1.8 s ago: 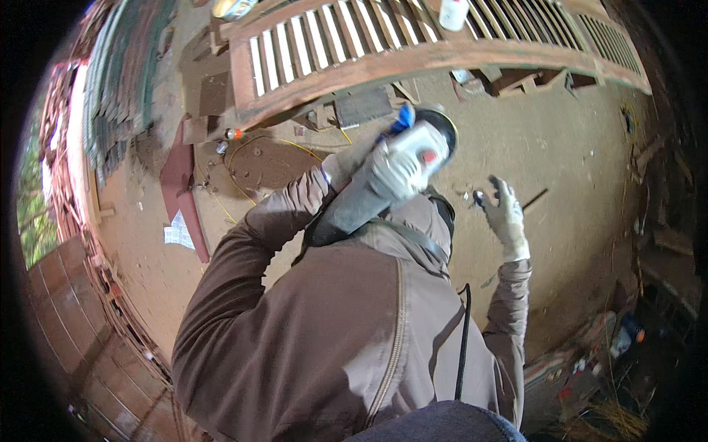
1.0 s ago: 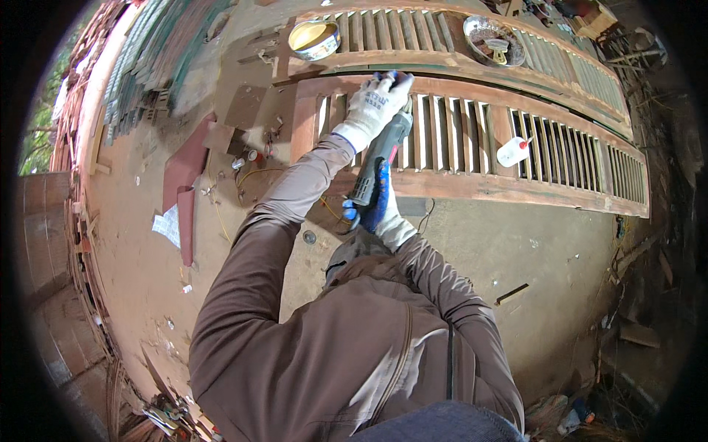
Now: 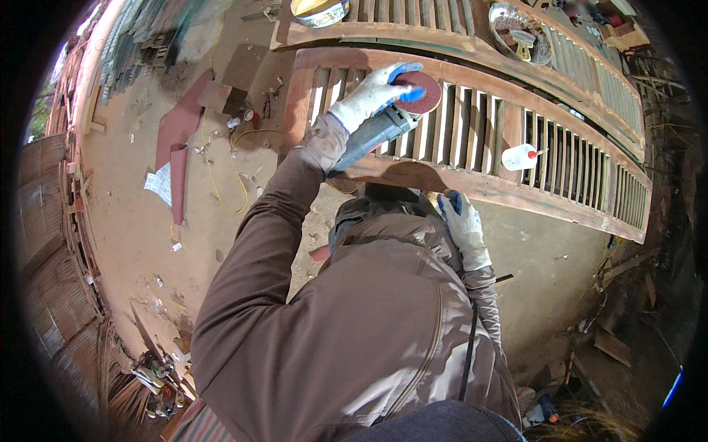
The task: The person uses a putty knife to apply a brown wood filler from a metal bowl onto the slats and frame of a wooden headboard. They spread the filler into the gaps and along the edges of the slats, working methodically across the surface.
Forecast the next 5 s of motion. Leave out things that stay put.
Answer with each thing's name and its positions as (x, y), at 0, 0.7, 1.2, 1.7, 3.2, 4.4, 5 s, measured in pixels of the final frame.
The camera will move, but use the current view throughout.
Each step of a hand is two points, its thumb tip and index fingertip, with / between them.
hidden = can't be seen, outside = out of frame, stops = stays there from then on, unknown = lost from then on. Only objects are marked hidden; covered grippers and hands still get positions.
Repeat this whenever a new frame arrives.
angle grinder with red sanding disc: (376, 130) (376, 127) (381, 129) (385, 125) (393, 128) (386, 130) (376, 128)
white glue bottle with red nozzle: (519, 158) (519, 158) (518, 156) (512, 148) (484, 128) (472, 102) (511, 172)
left hand: (419, 92)/(421, 72) (405, 86)/(407, 62) (414, 89)/(436, 76) (432, 78)/(418, 69) (431, 91)/(431, 66) (432, 87)/(432, 67) (440, 102)/(437, 91)
right hand: (443, 197)/(449, 193) (473, 195)/(476, 191) (503, 168)/(542, 163) (491, 150)/(516, 139) (474, 141)/(482, 107) (463, 112)/(475, 82) (493, 180)/(519, 156)

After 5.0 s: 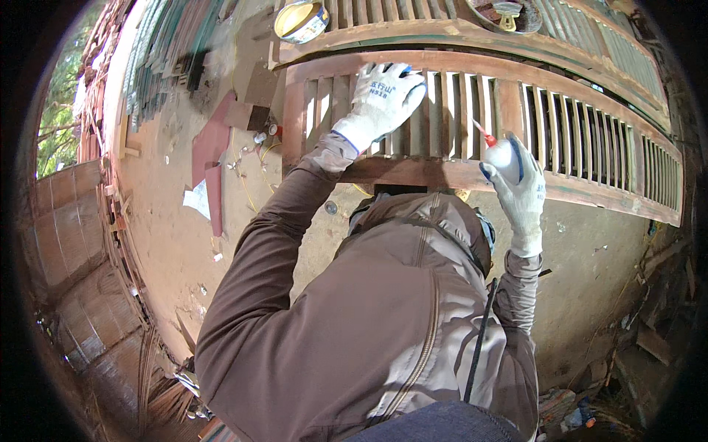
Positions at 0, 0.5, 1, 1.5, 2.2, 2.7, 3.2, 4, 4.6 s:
angle grinder with red sanding disc: (360, 130) (363, 139) (367, 135) (363, 136) (372, 133) (351, 135) (354, 135) (371, 143) (378, 137)
white glue bottle with red nozzle: (500, 154) (543, 183) (539, 166) (515, 159) (513, 159) (519, 161) (486, 69) (295, 10) (288, 22)
left hand: (418, 93)/(415, 82) (418, 90)/(419, 77) (400, 96)/(409, 80) (410, 87)/(409, 78) (417, 89)/(412, 81) (428, 86)/(416, 84) (424, 84)/(414, 83) (423, 94)/(417, 83) (431, 75)/(426, 78)
right hand: (485, 166)/(513, 135) (525, 183)/(550, 174) (517, 162)/(545, 157) (494, 159)/(525, 149) (492, 159)/(519, 150) (502, 163)/(526, 151) (473, 76)/(490, 60) (296, 23)/(303, 1) (423, 20)/(428, 12)

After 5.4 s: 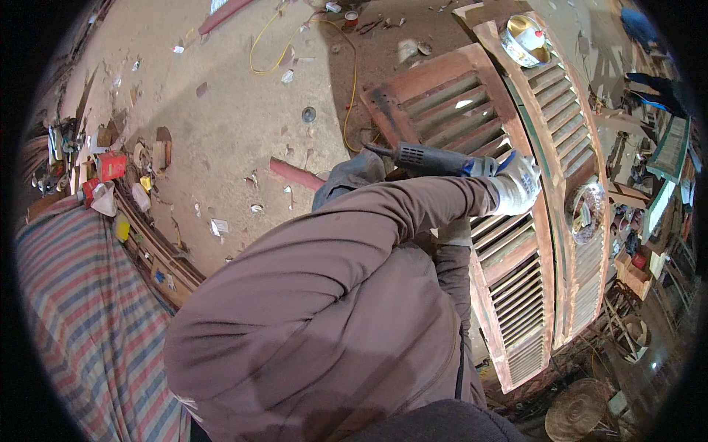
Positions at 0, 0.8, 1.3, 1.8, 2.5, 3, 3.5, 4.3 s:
angle grinder with red sanding disc: (451, 164) (454, 165) (446, 158) (445, 153) stops
left hand: (527, 196)/(522, 189) (528, 198)/(526, 188) (528, 193)/(523, 181) (528, 188)/(523, 175) stops
right hand: (462, 204)/(463, 196) (463, 216)/(463, 212) (461, 209)/(461, 207) stops

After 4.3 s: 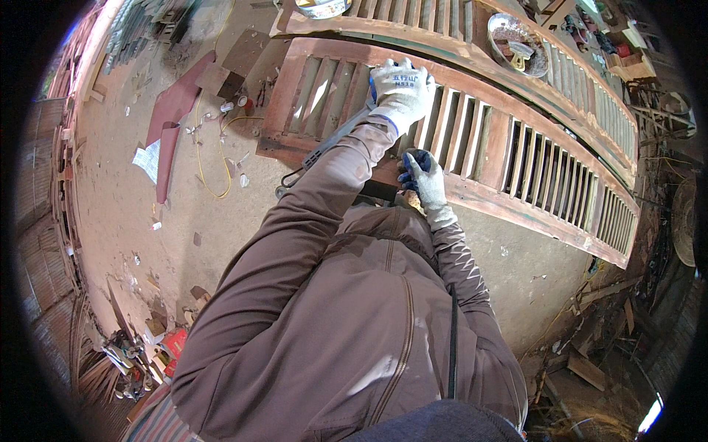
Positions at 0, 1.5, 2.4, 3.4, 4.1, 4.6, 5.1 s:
angle grinder with red sanding disc: (343, 130) (352, 113) (337, 121) (335, 119) (335, 118) (335, 117) (360, 115)
left hand: (429, 79)/(416, 75) (420, 87)/(418, 37) (414, 86)/(411, 57) (415, 96)/(406, 53) (417, 100)/(409, 53) (414, 101)/(411, 56) (413, 115)/(421, 67)
right hand: (408, 155)/(407, 153) (411, 69)/(408, 67) (421, 73)/(418, 66) (414, 68)/(408, 69) (423, 65)/(406, 72) (416, 78)/(402, 72) (428, 73)/(403, 70)

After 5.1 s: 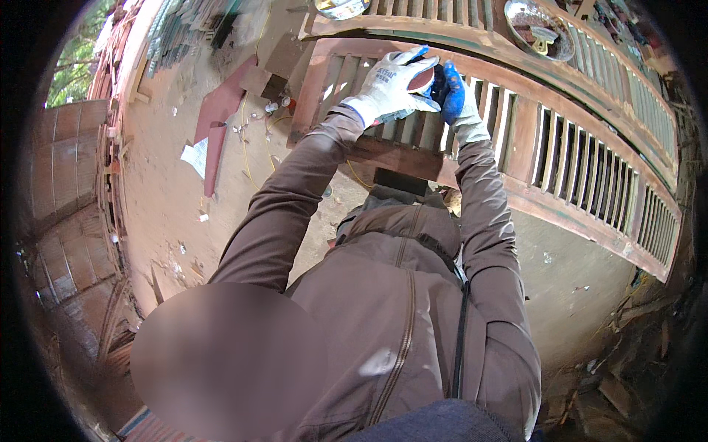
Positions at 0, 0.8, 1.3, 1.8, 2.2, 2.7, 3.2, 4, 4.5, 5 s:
angle grinder with red sanding disc: (382, 108) (383, 103) (356, 112) (369, 123) (357, 114) (361, 113) (358, 115) (357, 115) (372, 111) (372, 114)
white glue bottle with red nozzle: hidden hidden hidden outside outside (487, 100) (472, 90) (471, 97) (503, 98) (515, 114)
left hand: (433, 106)/(436, 57) (430, 108)/(427, 58) (436, 95)/(433, 62) (434, 101)/(430, 73) (432, 85)/(428, 65) (424, 91)/(432, 57) (418, 82)/(429, 58) (420, 74)/(428, 59) (435, 106)/(435, 61) (429, 114)/(435, 66)
right hand: (446, 63)/(423, 63) (443, 66)/(424, 63) (442, 28)/(436, 29) (340, 9)/outside outside (474, 114)/(494, 87) (463, 104)/(475, 72) (461, 111)/(475, 77) (486, 102)/(509, 86) (498, 116)/(518, 102)

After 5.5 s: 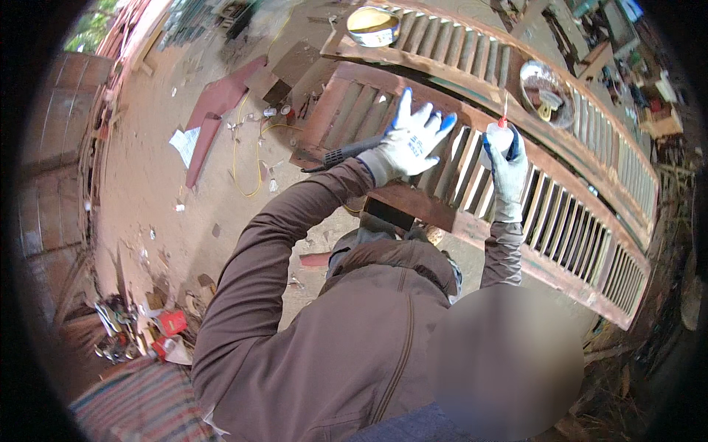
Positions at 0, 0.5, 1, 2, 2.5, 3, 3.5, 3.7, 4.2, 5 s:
angle grinder with red sanding disc: (368, 146) (387, 144) (388, 152) (374, 146) (374, 146) (372, 146) (372, 149) (369, 146) stops
white glue bottle with red nozzle: (499, 137) (417, 20) (371, 16) (367, 22) (367, 22) (367, 22) (367, 22) (367, 22) (367, 22) hidden
left hand: (437, 159)/(451, 117) (446, 157)/(460, 128) (436, 154)/(447, 136) (447, 152)/(433, 102) (442, 128)/(406, 92) (443, 133)/(405, 92) (446, 141)/(413, 94) (438, 150)/(414, 95) (441, 132)/(429, 94) (444, 124)/(450, 105)
right hand: (486, 139)/(504, 127) (406, 30)/(420, 19) (372, 27)/(392, 15) (448, 112)/(440, 112) (446, 111)/(439, 107) (448, 109)/(441, 101) (448, 114)/(443, 102) (445, 116)/(441, 102) (445, 118)/(443, 104) (447, 119)/(455, 104)

